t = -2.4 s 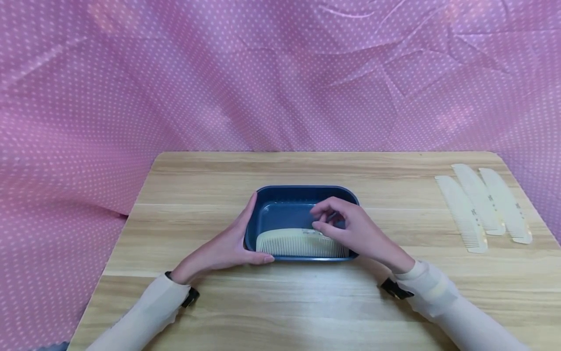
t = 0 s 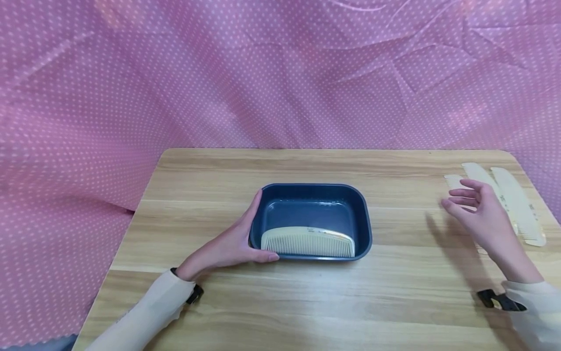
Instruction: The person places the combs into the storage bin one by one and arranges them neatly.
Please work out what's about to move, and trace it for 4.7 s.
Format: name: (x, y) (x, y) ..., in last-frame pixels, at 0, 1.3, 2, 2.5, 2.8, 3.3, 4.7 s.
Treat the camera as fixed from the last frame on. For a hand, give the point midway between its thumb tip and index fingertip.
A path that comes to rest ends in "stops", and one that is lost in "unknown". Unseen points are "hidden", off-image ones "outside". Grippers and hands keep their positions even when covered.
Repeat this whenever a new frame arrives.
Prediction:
cream plastic comb: (462, 199) (469, 209) (467, 208) (459, 202) (458, 200) (450, 200) (395, 213)
right hand: (446, 190) (466, 205) (466, 207) (463, 200) (458, 199) (442, 200) (393, 191)

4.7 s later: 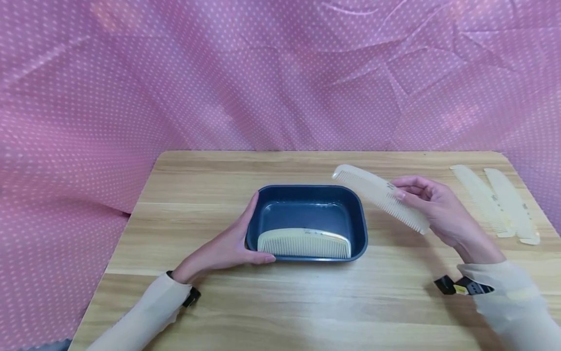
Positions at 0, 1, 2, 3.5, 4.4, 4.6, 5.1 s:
cream plastic comb: (382, 196) (336, 208) (312, 219) (303, 242) stops
right hand: (388, 190) (343, 197) (319, 210) (307, 230) (326, 201) (339, 195) (364, 189)

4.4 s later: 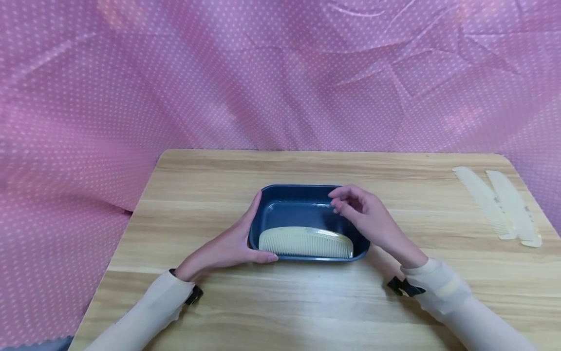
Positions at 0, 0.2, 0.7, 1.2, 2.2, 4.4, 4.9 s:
cream plastic comb: (485, 201) (485, 201) (485, 201) (485, 201) (485, 201) (456, 198) (454, 199)
right hand: (329, 201) (342, 196) (367, 189) (398, 179) (458, 180) (466, 197) (465, 193)

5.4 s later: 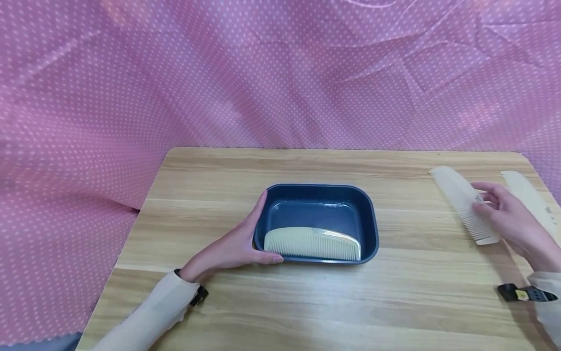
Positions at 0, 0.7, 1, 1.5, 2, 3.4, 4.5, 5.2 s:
cream plastic comb: (465, 204) (438, 197) (427, 197) (408, 196) (387, 202) (338, 212) (316, 231) (313, 242)
right hand: (461, 195) (441, 191) (431, 190) (413, 189) (390, 193) (346, 203) (319, 220) (316, 228)

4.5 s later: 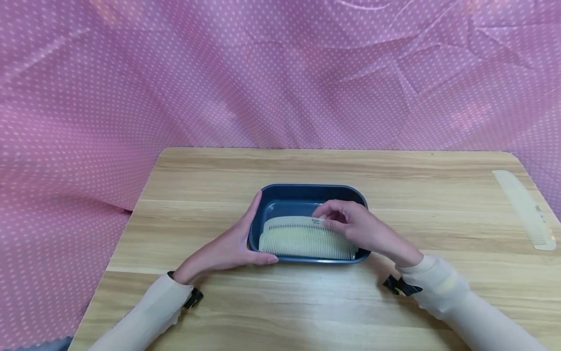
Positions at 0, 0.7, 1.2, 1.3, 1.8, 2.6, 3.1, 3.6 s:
cream plastic comb: (311, 232) (308, 243) stops
right hand: (314, 221) (311, 229) (313, 217) (314, 215) (330, 198) (383, 181) (428, 177) (464, 177)

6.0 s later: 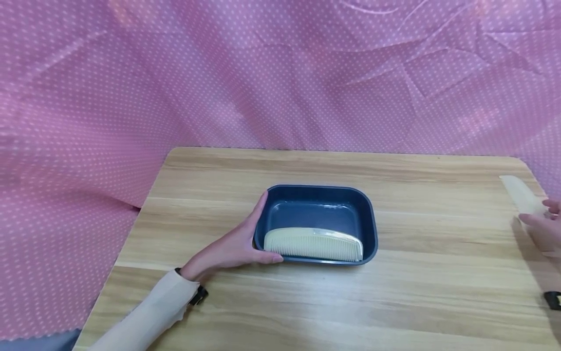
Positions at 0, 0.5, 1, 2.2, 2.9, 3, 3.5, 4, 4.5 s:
cream plastic comb: hidden hidden hidden (466, 201) (432, 201) (427, 201) (400, 205) (373, 208) (350, 213)

